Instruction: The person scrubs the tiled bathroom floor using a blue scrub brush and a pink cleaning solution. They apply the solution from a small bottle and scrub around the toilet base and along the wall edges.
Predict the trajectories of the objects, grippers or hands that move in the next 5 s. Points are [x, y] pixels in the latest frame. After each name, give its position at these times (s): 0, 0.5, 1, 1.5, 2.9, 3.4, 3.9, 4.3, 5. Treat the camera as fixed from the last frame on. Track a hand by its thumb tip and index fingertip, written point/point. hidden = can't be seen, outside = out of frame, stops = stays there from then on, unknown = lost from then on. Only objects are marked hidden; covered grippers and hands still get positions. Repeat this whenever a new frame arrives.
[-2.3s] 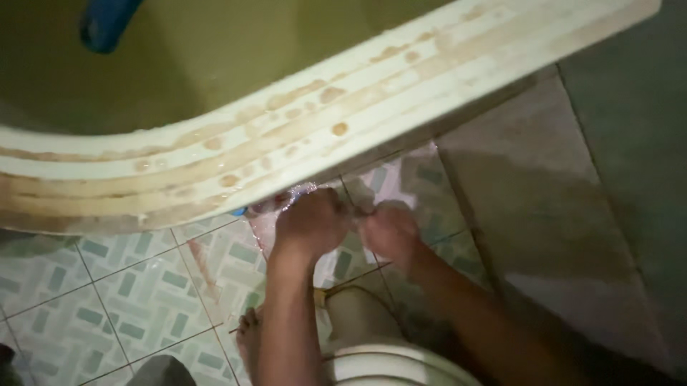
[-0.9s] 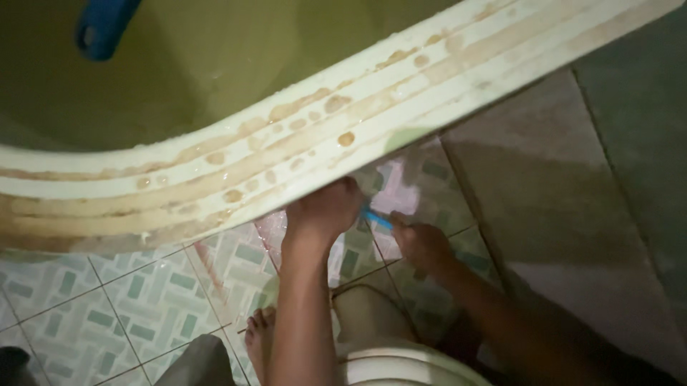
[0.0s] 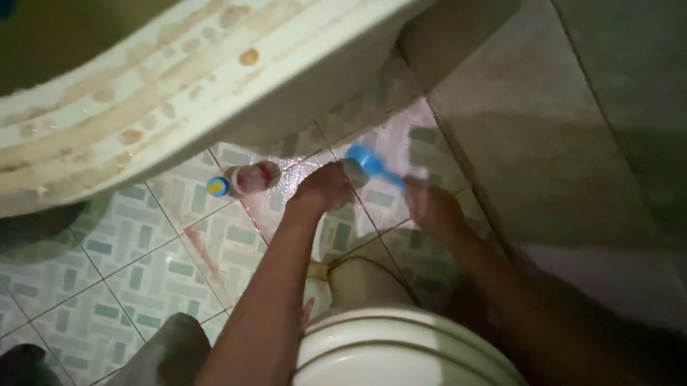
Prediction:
blue scrub brush: [399, 182] [414, 178] [415, 211] [404, 191] [411, 206] [436, 249] [455, 261] [451, 289] [397, 227]
left hand: [349, 189]/[347, 179] [331, 212]/[327, 206] [334, 264]/[328, 255] [315, 213]/[310, 208] [349, 252]/[361, 223] [274, 116]/outside [224, 123]/outside [195, 169]/outside [243, 125]/outside
right hand: [409, 193]/[406, 178] [418, 197]/[413, 185] [434, 221]/[428, 211] [406, 204]/[411, 192] [407, 224]/[408, 195] [396, 267]/[409, 263] [409, 272]/[422, 267] [417, 296]/[429, 288] [361, 229]/[375, 221]

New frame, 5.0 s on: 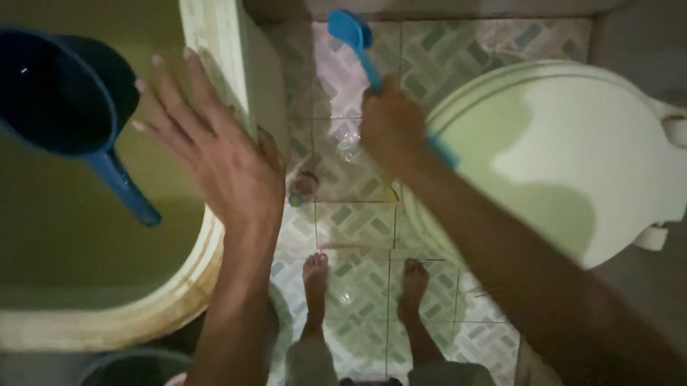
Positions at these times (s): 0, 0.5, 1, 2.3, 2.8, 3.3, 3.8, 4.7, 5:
blue scrub brush: [386, 94] [361, 151] [352, 166] [368, 206] [365, 193] [367, 203] [358, 220] [339, 233] [347, 242]
small clear bottle with blue cap: [303, 188] [310, 217] [314, 238] [300, 265] [279, 263] stops
white and yellow soap refill pouch: [399, 182] [399, 182] [399, 182] [399, 182] [421, 254] [460, 230] [403, 280] stops
left hand: [265, 129]/[194, 66] [338, 211]/[333, 189] [313, 246]/[313, 234] [291, 254]/[295, 244] [408, 222]/[410, 191] [460, 213]/[447, 202] [374, 228]/[379, 214] [357, 228]/[357, 229] [363, 242]/[360, 241]
right hand: [375, 120]/[376, 108] [360, 166]/[360, 148] [353, 175]/[356, 166] [371, 215]/[374, 209] [371, 208]/[373, 189] [370, 217]/[373, 198] [367, 234]/[364, 221] [358, 252]/[357, 242] [361, 269]/[360, 257]

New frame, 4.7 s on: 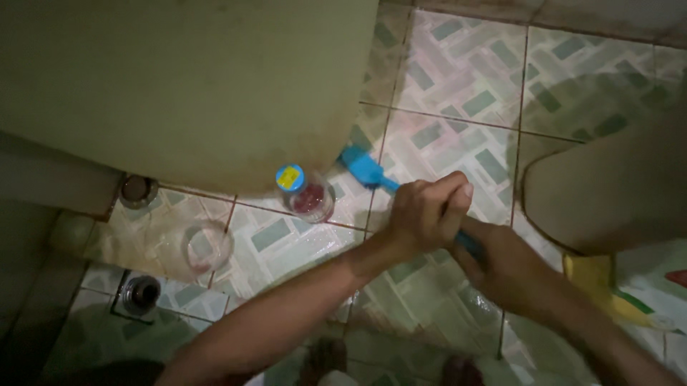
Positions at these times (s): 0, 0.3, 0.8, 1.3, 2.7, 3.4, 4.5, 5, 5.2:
blue scrub brush: [419, 206] [438, 222] [413, 141] [412, 180] [444, 223] [445, 192] [449, 134] [446, 103] [445, 162]
small clear bottle with blue cap: [305, 194] [305, 194] [305, 194] [272, 227] [193, 237] stops
left hand: [472, 187]/[461, 198] [483, 218]/[470, 221] [449, 130]/[447, 138] [330, 229]/[329, 224] [338, 304]/[342, 286] [355, 199]/[353, 204] [350, 182]/[344, 187] [353, 180]/[339, 185] [348, 184]/[335, 194]
right hand: [450, 250]/[446, 235] [462, 283]/[460, 259] [431, 184]/[433, 172] [450, 223]/[448, 190] [422, 218]/[399, 196] [402, 194]/[394, 185] [388, 125]/[392, 126] [385, 91]/[376, 84] [365, 132]/[373, 141]

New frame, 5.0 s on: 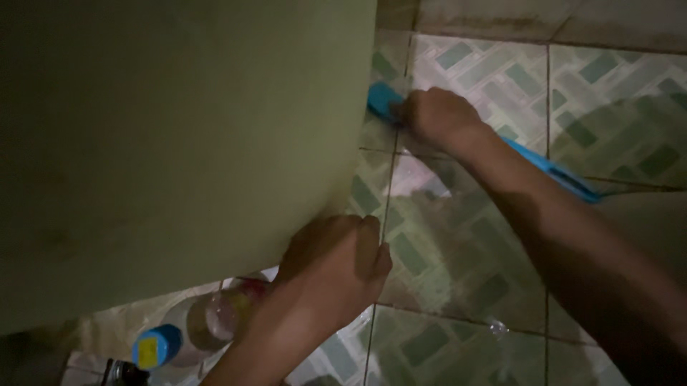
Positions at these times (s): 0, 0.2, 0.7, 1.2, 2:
blue scrub brush: [483, 137] [490, 207] [510, 233] [490, 254] [501, 271]
left hand: [380, 251]/[365, 255] [375, 254]/[361, 265] [338, 275]/[333, 283] [333, 285]/[323, 286] [330, 299]/[321, 304]
right hand: [410, 131]/[399, 123] [391, 180]/[401, 186] [421, 226]/[400, 212] [396, 256]/[393, 249] [404, 282]/[415, 275]

